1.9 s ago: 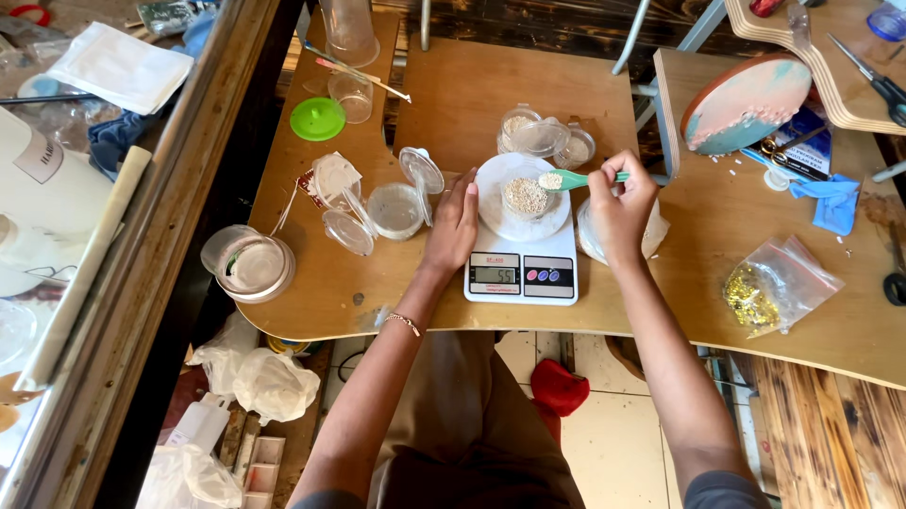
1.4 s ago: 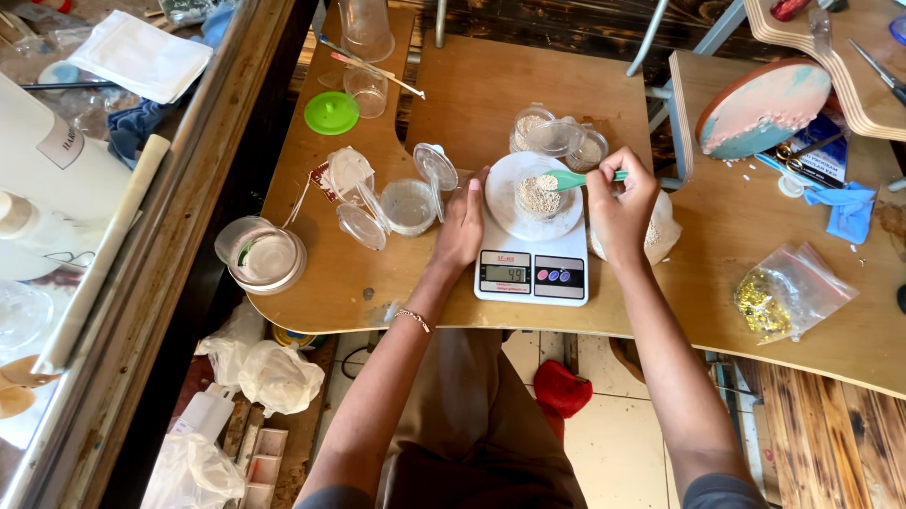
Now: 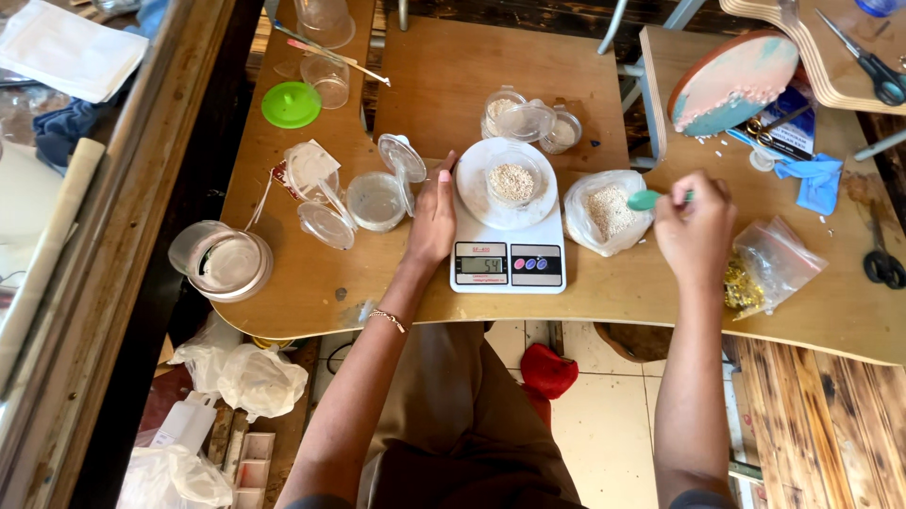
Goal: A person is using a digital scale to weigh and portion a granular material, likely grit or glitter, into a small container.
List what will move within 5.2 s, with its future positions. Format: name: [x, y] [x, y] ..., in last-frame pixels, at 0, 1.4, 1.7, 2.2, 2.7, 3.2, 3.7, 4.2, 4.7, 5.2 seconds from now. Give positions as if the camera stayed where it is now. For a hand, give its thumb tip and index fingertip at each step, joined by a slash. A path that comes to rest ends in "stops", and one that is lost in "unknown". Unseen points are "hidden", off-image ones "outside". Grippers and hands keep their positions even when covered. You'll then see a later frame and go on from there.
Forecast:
green plastic spoon: [654, 199] [625, 182] [559, 165] [543, 165] [553, 169] [557, 160] [539, 171] [546, 175] [573, 171] [645, 201]
right hand: [673, 198]/[684, 203] [642, 186]/[648, 187] [574, 162]/[579, 167] [562, 160]/[570, 166] [573, 165]/[582, 173] [575, 162]/[588, 180] [557, 171]/[570, 186] [564, 177]/[577, 191] [593, 176]/[605, 189] [663, 202]/[671, 211]

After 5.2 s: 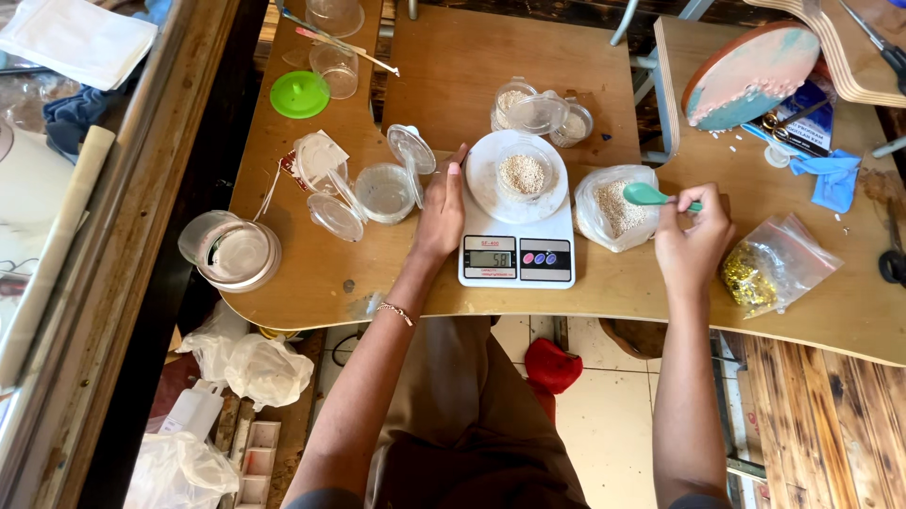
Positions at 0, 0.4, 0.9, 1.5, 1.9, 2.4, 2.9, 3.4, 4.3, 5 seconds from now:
green plastic spoon: [658, 198] [632, 211] [656, 214] [593, 168] [563, 167] [575, 165] [570, 165] [567, 162] [662, 197] [649, 221]
right hand: [676, 198]/[685, 208] [644, 214]/[653, 224] [673, 218]/[681, 227] [610, 168]/[621, 177] [581, 168]/[593, 178] [596, 164]/[610, 177] [588, 160]/[604, 175] [586, 160]/[601, 179] [693, 203]/[674, 194] [674, 237]/[656, 222]

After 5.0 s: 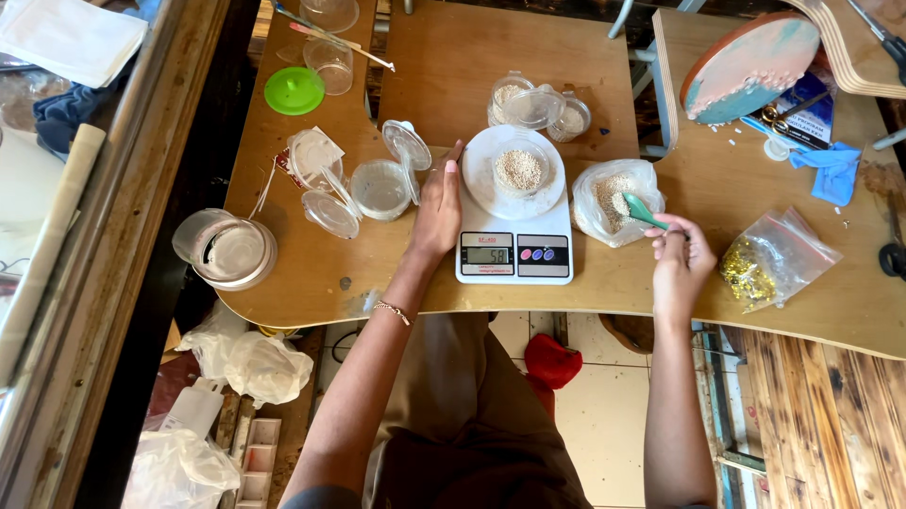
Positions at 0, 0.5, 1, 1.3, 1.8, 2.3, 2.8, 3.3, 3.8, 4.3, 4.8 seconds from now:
green plastic spoon: [647, 215] [639, 197] [560, 162] [554, 155] [573, 157] [570, 158] [560, 153] [600, 153] [654, 208] [657, 206] [623, 211]
right hand: [672, 231]/[655, 216] [673, 207]/[656, 194] [589, 162]/[568, 159] [584, 155]/[562, 152] [605, 160]/[583, 156] [602, 162]/[581, 160] [593, 163]/[571, 158] [635, 171]/[615, 159] [682, 226]/[667, 214] [687, 221]/[670, 209] [651, 218]/[631, 211]

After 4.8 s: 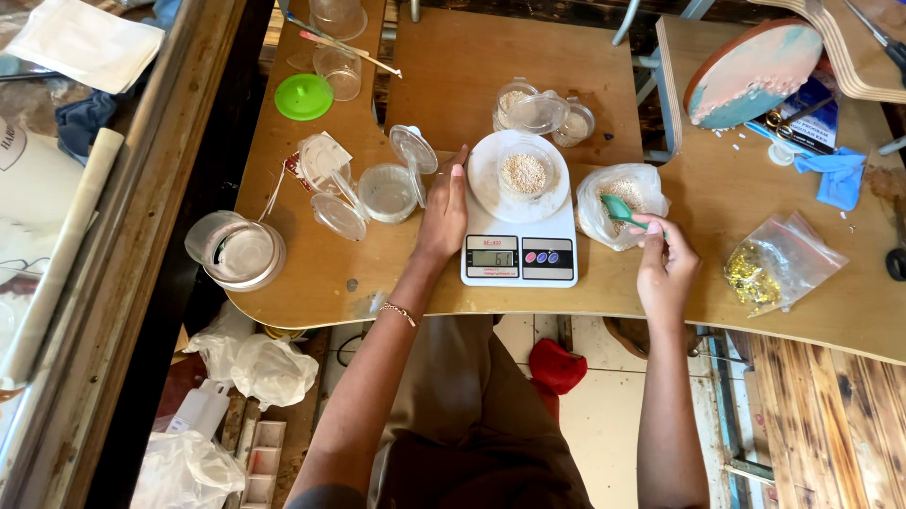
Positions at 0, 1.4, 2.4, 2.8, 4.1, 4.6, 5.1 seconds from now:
green plastic spoon: [627, 216] [637, 185] [569, 163] [572, 159] [605, 147] [680, 216] [665, 219]
left hand: [454, 166]/[466, 145] [453, 168]/[464, 145] [453, 166]/[465, 145] [452, 166]/[464, 145] [453, 167]/[465, 145] [464, 181]/[467, 152] unknown
right hand: [655, 223]/[636, 216] [674, 199]/[657, 186] [607, 165]/[584, 160] [613, 161]/[591, 156] [647, 168]/[624, 161] [704, 242]/[694, 227] [699, 239]/[685, 227]

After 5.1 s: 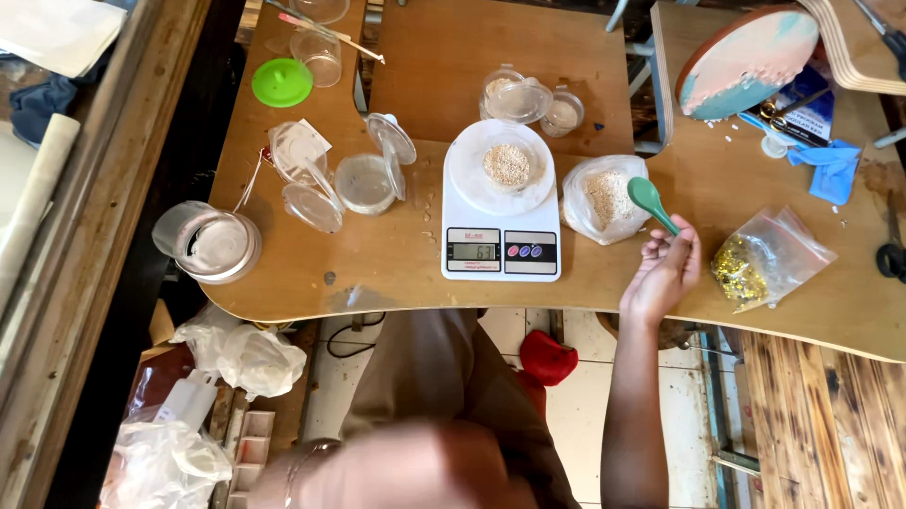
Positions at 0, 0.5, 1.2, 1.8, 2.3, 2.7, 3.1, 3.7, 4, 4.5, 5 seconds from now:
green plastic spoon: [657, 209] [664, 209] [643, 218] [597, 164] [559, 147] [568, 147] [551, 148] [557, 146] [567, 143] [589, 155] [537, 168]
right hand: [691, 230]/[677, 217] [693, 229]/[679, 217] [676, 230]/[659, 223] [643, 167]/[621, 167] [598, 144]/[575, 148] [608, 145]/[583, 149] [587, 146]/[564, 151] [596, 145]/[571, 152] [602, 148]/[578, 154] [630, 160]/[604, 160] [575, 156]/[555, 161]

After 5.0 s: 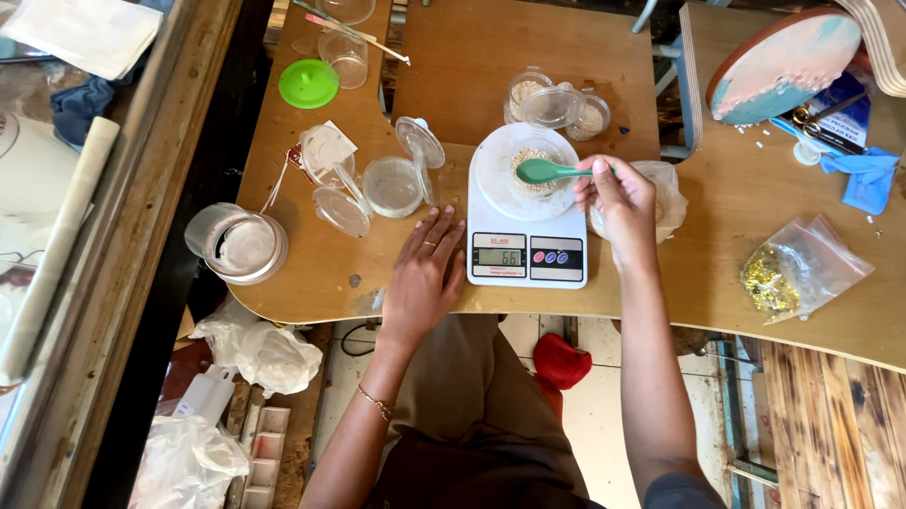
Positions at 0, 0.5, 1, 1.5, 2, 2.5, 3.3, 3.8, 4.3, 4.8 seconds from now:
green plastic spoon: [562, 171] [661, 170] [678, 211] [672, 214] [658, 215] [665, 218] [567, 164] [586, 156] [598, 151] [669, 204]
left hand: [461, 255]/[465, 223] [461, 254]/[464, 222] [458, 256]/[463, 224] [496, 287]/[466, 227] [500, 295]/[464, 224] [498, 289]/[466, 226] stops
right hand: [602, 160]/[580, 164] [705, 183]/[682, 174] [708, 224]/[689, 216] [700, 226]/[682, 218] [682, 225]/[662, 220] [701, 232]/[686, 224] [604, 168]/[583, 164] [622, 159]/[600, 156] [637, 175]/[616, 166] [694, 216]/[679, 208]

